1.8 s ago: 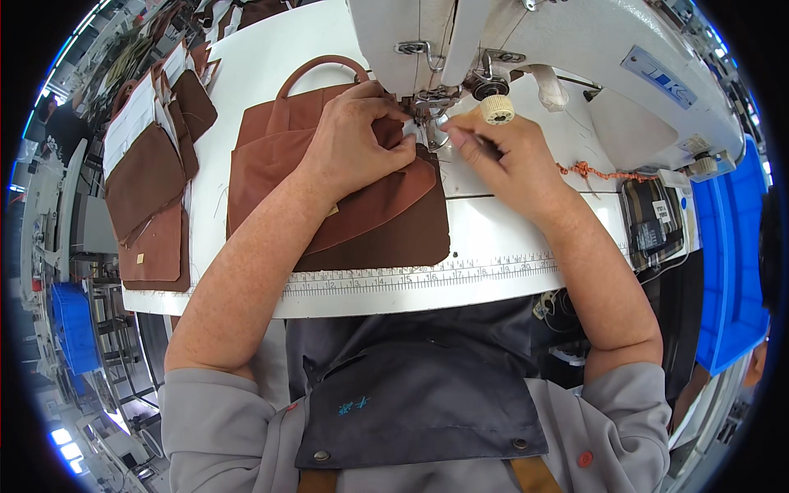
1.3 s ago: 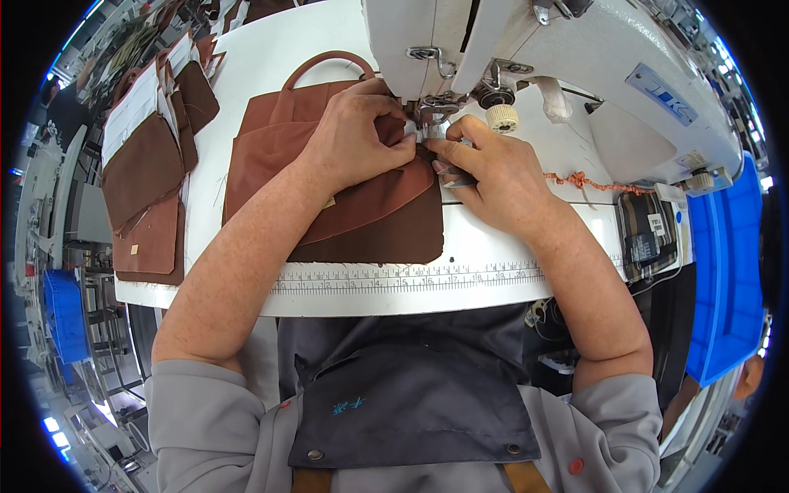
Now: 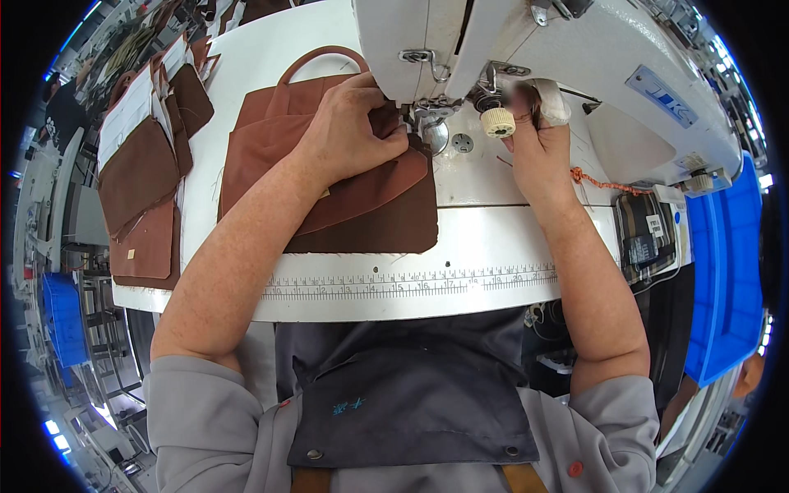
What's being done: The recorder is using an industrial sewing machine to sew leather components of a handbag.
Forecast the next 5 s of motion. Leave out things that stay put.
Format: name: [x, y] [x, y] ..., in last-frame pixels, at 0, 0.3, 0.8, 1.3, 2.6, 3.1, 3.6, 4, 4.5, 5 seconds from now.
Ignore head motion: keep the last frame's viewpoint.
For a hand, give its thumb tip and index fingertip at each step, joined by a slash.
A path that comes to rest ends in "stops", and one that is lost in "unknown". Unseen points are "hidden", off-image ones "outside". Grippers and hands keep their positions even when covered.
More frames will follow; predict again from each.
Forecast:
brown leather handbag panel with handle: [328, 168] [327, 170] [330, 162] [301, 216] [302, 269] [298, 264] [297, 265] [298, 265] [298, 265] [304, 262]
metal thread snips: [535, 117] [528, 124] [513, 134] [487, 131] [449, 229] [415, 200] [406, 200] [420, 197] [450, 257] [446, 240]
left hand: [395, 128]/[399, 107] [392, 136]/[389, 117] [393, 122]/[400, 100] [366, 182]/[381, 140] [381, 235]/[374, 220] [378, 223]/[372, 216] [382, 226]/[372, 221] [380, 229]/[361, 228] [383, 229]/[358, 227] [361, 209]/[372, 196]
right hand: [504, 86]/[483, 101] [494, 92]/[477, 103] [477, 112]/[467, 111] [460, 124]/[465, 122] [427, 231]/[411, 213] [395, 232]/[411, 216] [394, 239]/[415, 225] [416, 232]/[439, 217] [429, 251]/[418, 239] [434, 231]/[410, 212]

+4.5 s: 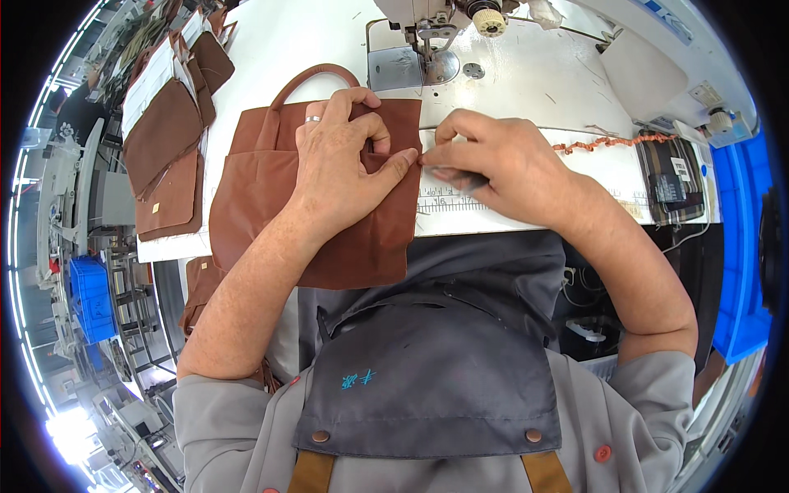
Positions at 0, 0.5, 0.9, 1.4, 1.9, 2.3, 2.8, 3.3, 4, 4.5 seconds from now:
brown leather handbag panel with handle: [316, 192] [323, 191] [322, 179] [339, 138] [340, 129] [338, 128] [339, 127] [339, 123] [343, 115] [350, 107]
metal thread snips: [469, 180] [464, 166] [479, 123] [481, 112] [471, 111] [471, 114] [469, 112] [482, 105] [471, 83] [452, 91]
left hand: [401, 158]/[376, 156] [378, 138]/[389, 125] [392, 171]/[398, 112] [420, 123]/[420, 70] [420, 114]/[420, 63] [422, 115]/[417, 67] [424, 117]/[417, 66] [425, 117]/[417, 63] [398, 183]/[419, 149] [371, 121]/[371, 109]
right hand: [448, 174]/[435, 161] [453, 159]/[427, 138] [461, 127]/[443, 105] [472, 109]/[453, 80] [467, 110]/[437, 77] [466, 112]/[437, 77] [452, 107]/[439, 77] [464, 104]/[456, 86] [473, 90]/[473, 73] [459, 98]/[457, 86]

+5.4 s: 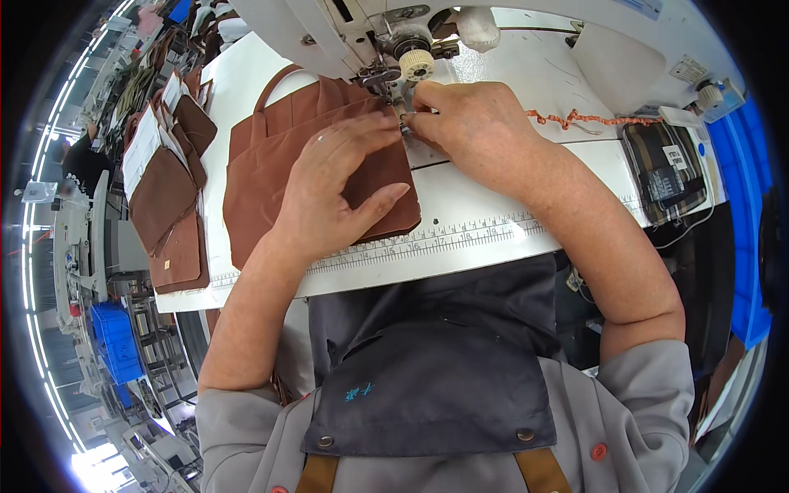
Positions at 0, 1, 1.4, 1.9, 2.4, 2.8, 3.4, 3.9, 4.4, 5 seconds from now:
brown leather handbag panel with handle: [320, 166] [317, 167] [311, 172] [309, 148] [306, 147] [304, 148] [302, 149] [301, 148] [300, 147] [295, 123]
metal thread snips: hidden [432, 123] [441, 156] [438, 140] [458, 139] [454, 178] [459, 188] [461, 177] [448, 194] [451, 143]
left hand: [396, 193]/[393, 146] [397, 193]/[392, 141] [401, 197]/[392, 140] [394, 165]/[390, 115] [396, 204]/[398, 163] [386, 187]/[392, 173] [385, 182]/[389, 174] [391, 193]/[393, 186] [365, 195]/[395, 175] [363, 152]/[394, 137]
right hand: [432, 131]/[429, 126] [429, 134]/[429, 118] [430, 166]/[417, 136] [435, 148]/[414, 112] [451, 143]/[428, 126] [431, 176]/[416, 161] [436, 186]/[423, 174] [432, 185]/[420, 168] [423, 178]/[420, 173] [426, 144]/[409, 127]

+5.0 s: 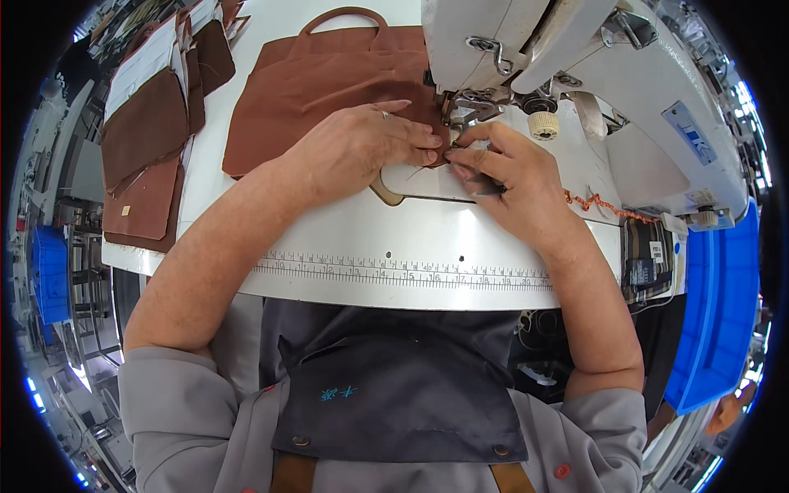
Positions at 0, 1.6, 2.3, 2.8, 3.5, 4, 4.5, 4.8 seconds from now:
brown leather handbag panel with handle: [335, 101] [325, 207] [330, 206] [338, 212] [345, 233] stops
metal thread snips: [487, 184] [472, 172] [473, 171] [485, 168] [460, 324] [462, 319] [445, 347] [444, 362]
left hand: [393, 159]/[433, 157] [413, 180]/[425, 128] [432, 184]/[437, 130] [447, 174]/[441, 121] [379, 305]/[380, 300] [401, 325]/[418, 309] [395, 314]/[415, 295] [324, 286]/[362, 263]
right hand: [462, 175]/[453, 153] [465, 175]/[454, 133] [464, 173]/[457, 133] [480, 175]/[472, 149] [420, 319]/[419, 313] [419, 315]/[423, 330] [444, 314]/[444, 296] [444, 327]/[439, 315]

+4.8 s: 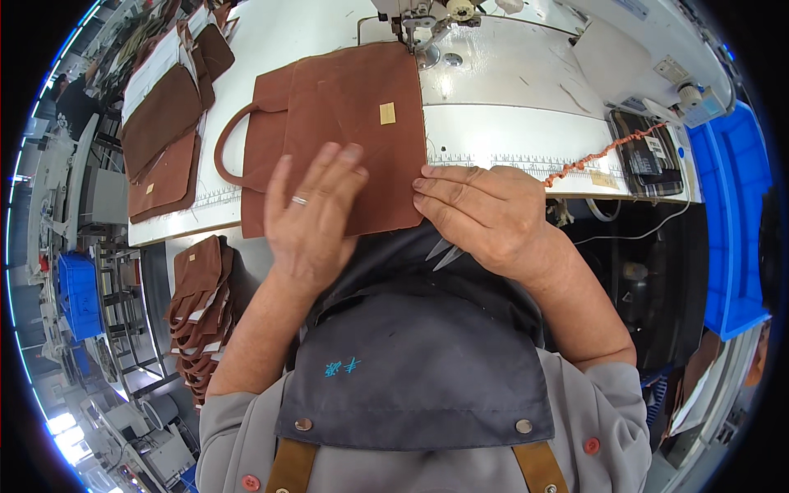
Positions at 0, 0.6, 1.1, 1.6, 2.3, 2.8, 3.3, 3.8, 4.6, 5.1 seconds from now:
brown leather handbag panel with handle: [335, 141] [328, 141] [334, 106] [335, 62] [333, 56] [331, 43] [330, 38] [318, 50] stops
metal thread snips: [445, 251] [446, 255] [446, 195] [434, 117] [460, 111] [455, 98] [455, 98] [452, 97] [444, 100] [439, 98]
left hand: [328, 209]/[357, 174] [297, 208]/[318, 163] [302, 170]/[324, 127] [295, 113]/[322, 77] [372, 110]/[413, 92] [368, 82]/[406, 72] [363, 69]/[406, 59] [367, 77]/[403, 57] [386, 66]/[390, 62] [387, 65]/[397, 60]
right hand: [439, 215]/[428, 198] [440, 219]/[435, 212] [444, 172]/[443, 161] [434, 108]/[429, 101] [453, 114]/[429, 94] [449, 101]/[423, 73] [450, 101]/[428, 69] [444, 93]/[426, 66] [442, 99]/[415, 69] [429, 99]/[413, 65]

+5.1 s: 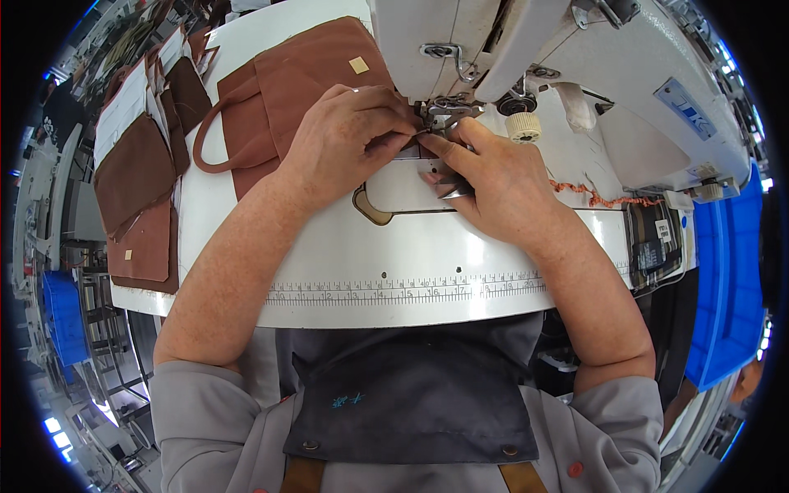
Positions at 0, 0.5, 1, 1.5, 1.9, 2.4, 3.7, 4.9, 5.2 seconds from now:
brown leather handbag panel with handle: [311, 104] [315, 101] [316, 98] [307, 105] [291, 149] [327, 235] [327, 215] [328, 214] [324, 219]
metal thread snips: [452, 185] [453, 186] [455, 186] [455, 184] [459, 179] [460, 182] [463, 214] [431, 231] [455, 244]
left hand: [394, 136]/[407, 131] [384, 143]/[416, 133] [378, 152]/[414, 136] [387, 149]/[414, 131] [401, 166]/[414, 131] [407, 201]/[414, 148] [399, 191]/[378, 189] [405, 196]/[424, 167] [409, 203]/[425, 162]
right hand: [440, 182]/[425, 140] [441, 183]/[432, 145] [442, 184]/[434, 141] [442, 182]/[437, 143] [449, 179]/[439, 140] [450, 183]/[434, 143] [467, 206]/[453, 187] [438, 212]/[442, 209] [457, 227]/[447, 211]

